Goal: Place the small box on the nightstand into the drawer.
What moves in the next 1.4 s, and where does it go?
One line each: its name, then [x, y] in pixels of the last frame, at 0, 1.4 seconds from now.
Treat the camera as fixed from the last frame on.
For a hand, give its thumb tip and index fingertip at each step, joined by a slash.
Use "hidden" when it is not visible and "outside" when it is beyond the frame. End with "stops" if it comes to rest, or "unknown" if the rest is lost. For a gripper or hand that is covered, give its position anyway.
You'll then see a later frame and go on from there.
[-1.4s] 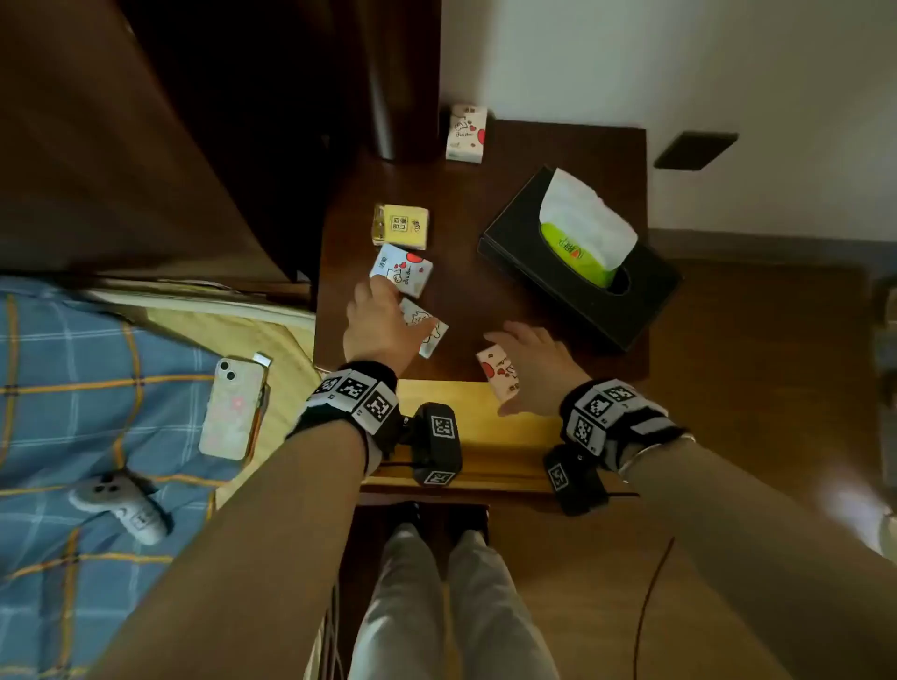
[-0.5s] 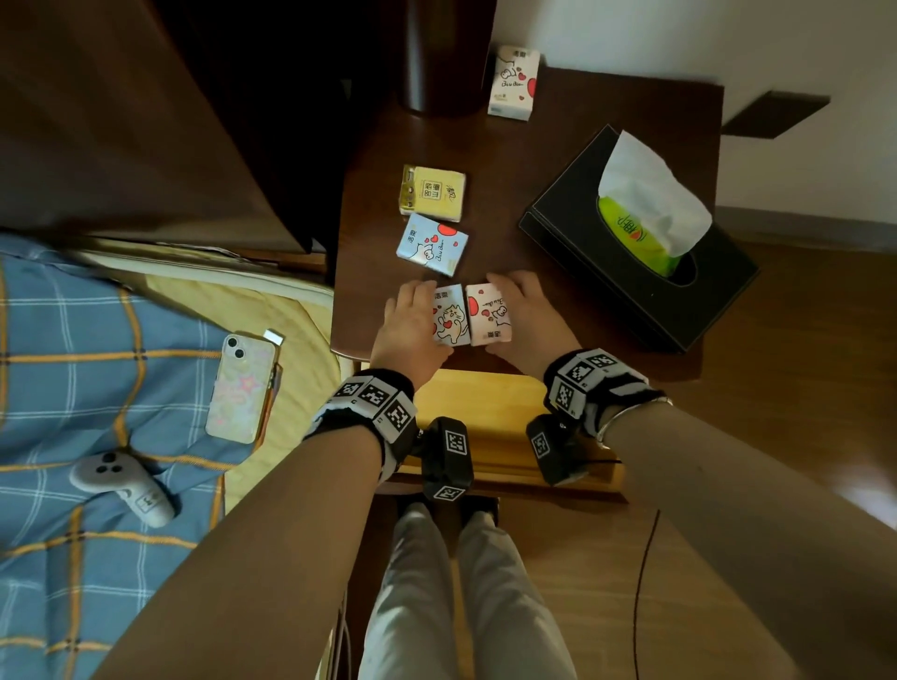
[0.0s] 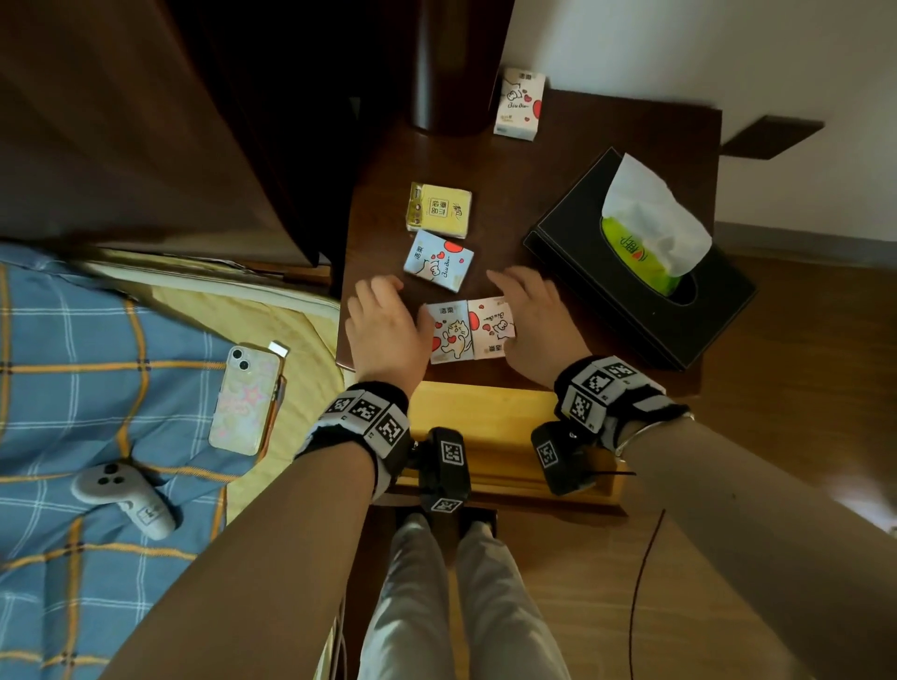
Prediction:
grey-blue cartoon tissue pack: [448, 331] [454, 348]
light blue tissue pack: [439, 261] [439, 308]
yellow tissue pack: [439, 209] [500, 295]
left hand: [425, 305]/[394, 289] [442, 348]/[419, 273]
right hand: [516, 338]/[497, 270] [485, 321]/[518, 271]

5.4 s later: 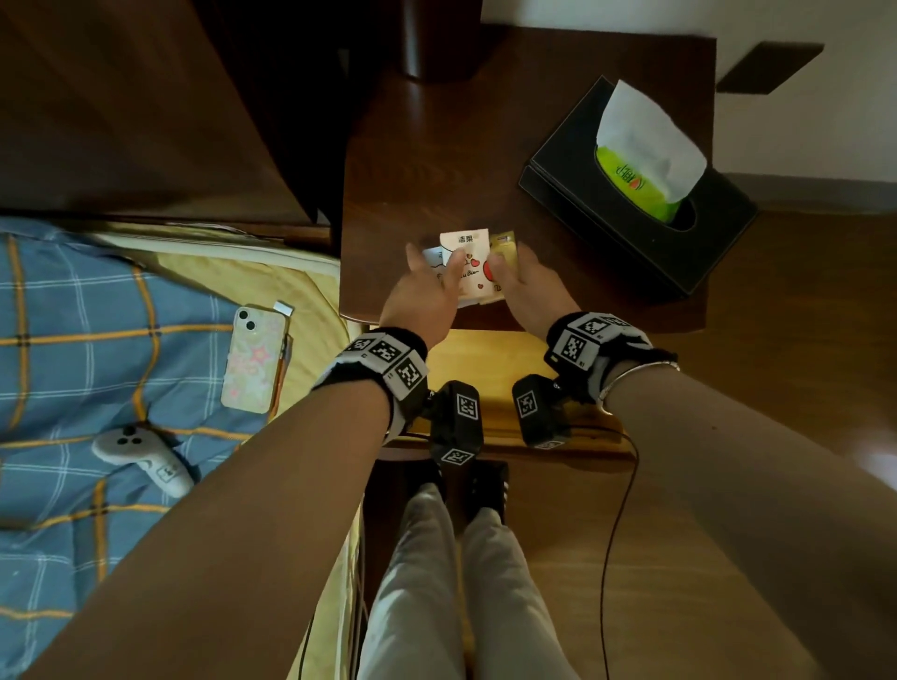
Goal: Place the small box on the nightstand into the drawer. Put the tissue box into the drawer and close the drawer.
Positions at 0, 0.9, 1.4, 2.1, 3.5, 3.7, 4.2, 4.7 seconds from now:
light blue tissue pack: [437, 261] [435, 277] [432, 351] [420, 386] hidden hidden hidden hidden
yellow tissue pack: [502, 254] [500, 269] [499, 329] [467, 376] [430, 397] [431, 400] stops
white and red tissue pack: [467, 262] [463, 269] [458, 321] [442, 367] [405, 383] [405, 384] [393, 387] [393, 387]
left hand: [458, 250]/[406, 243] [456, 268]/[422, 263] [452, 332]/[413, 311] [418, 382]/[405, 364] [417, 417]/[417, 382] [421, 418]/[417, 377] [475, 408]/[477, 378] [573, 267]/[601, 216]
right hand: [491, 255]/[502, 257] [474, 279]/[511, 256] [467, 343]/[498, 315] [445, 382]/[477, 365] [433, 418]/[424, 410] [442, 418]/[442, 395] [522, 404]/[506, 390] [636, 269]/[653, 223]

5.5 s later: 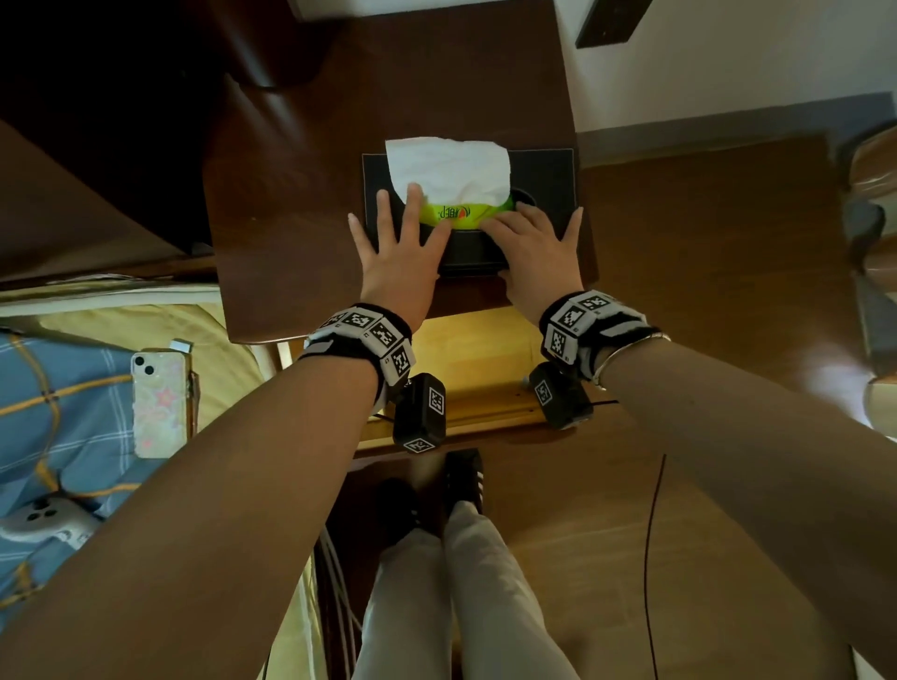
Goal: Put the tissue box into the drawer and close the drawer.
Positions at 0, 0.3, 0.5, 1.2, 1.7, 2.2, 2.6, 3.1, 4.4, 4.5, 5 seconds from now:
black tissue box: [469, 209] [455, 281] [446, 351] [452, 421] [445, 408] [442, 417] [423, 382] stops
wooden nightstand drawer: [448, 376] [448, 376] [448, 376] [448, 376] [448, 376] [448, 376] [448, 376] [424, 372] [419, 352] [421, 353] [416, 339]
left hand: [430, 272]/[444, 217] [414, 330]/[433, 276] [416, 384]/[429, 330] [433, 428]/[440, 381] [448, 414]/[439, 379] [452, 433]/[433, 395] [401, 469]/[412, 418] [380, 470]/[399, 422] [378, 417]/[364, 323] [377, 416]/[364, 322] [358, 376]/[362, 302]
right hand: [508, 268]/[482, 222] [502, 325]/[474, 279] [495, 379]/[470, 332] [495, 421]/[472, 383] [491, 410]/[466, 377] [473, 411]/[465, 384] [492, 458]/[476, 412] [515, 443]/[486, 413] [475, 402]/[466, 310] [475, 402]/[466, 309] [471, 361]/[464, 294]

